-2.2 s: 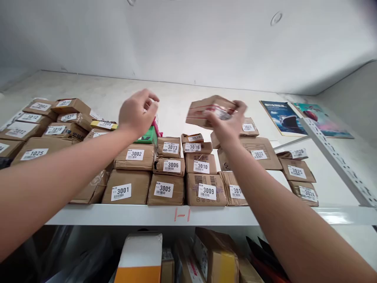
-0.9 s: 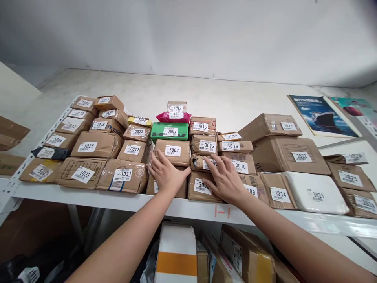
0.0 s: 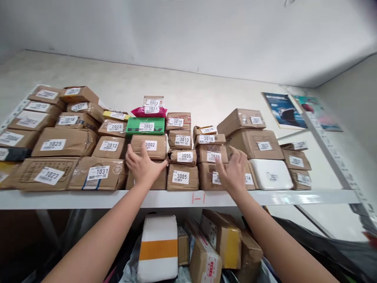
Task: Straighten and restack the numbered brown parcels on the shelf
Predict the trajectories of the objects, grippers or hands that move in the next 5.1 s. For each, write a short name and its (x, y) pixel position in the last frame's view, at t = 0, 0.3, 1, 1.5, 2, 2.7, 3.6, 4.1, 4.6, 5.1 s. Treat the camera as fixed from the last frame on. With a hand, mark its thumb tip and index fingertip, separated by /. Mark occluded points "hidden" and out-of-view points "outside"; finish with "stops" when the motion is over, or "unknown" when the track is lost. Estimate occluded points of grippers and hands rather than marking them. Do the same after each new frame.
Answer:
flat brown parcel 3016 bunched with a thin packet: (209, 137) (209, 137) (209, 137) (209, 137) (214, 137) (212, 135) (213, 136) (214, 136) (217, 91) (218, 106)
brown parcel 3014: (249, 177) (249, 177) (249, 177) (248, 176) (247, 175) (248, 177) (253, 174) (272, 175) (238, 149) (215, 131)
left hand: (165, 159)/(143, 141) (169, 157)/(149, 141) (191, 184)/(193, 163) (195, 164)/(199, 148) (216, 148)/(218, 134) (210, 142)/(217, 124) (211, 142)/(215, 128) (212, 142)/(215, 129) (221, 98)/(218, 78) (217, 114)/(218, 98)
right hand: (214, 158)/(222, 148) (225, 162)/(232, 151) (250, 195)/(232, 158) (249, 185)/(237, 159) (244, 191)/(226, 160) (248, 194)/(227, 159) (254, 191)/(233, 160) (281, 196)/(263, 153) unknown

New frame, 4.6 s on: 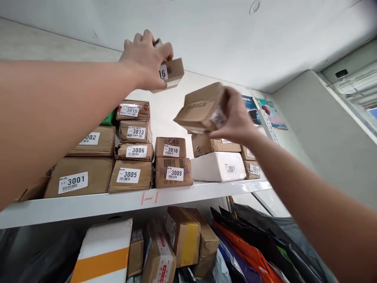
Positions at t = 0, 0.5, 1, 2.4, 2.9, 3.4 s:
flat brown parcel 3016 bunched with a thin packet: (167, 75) (177, 95) (168, 102) hidden hidden hidden
brown parcel 3014: (188, 141) (169, 122) (168, 122) stops
left hand: (170, 84)/(168, 60) (176, 104)/(178, 88) (175, 112)/(174, 95) unknown

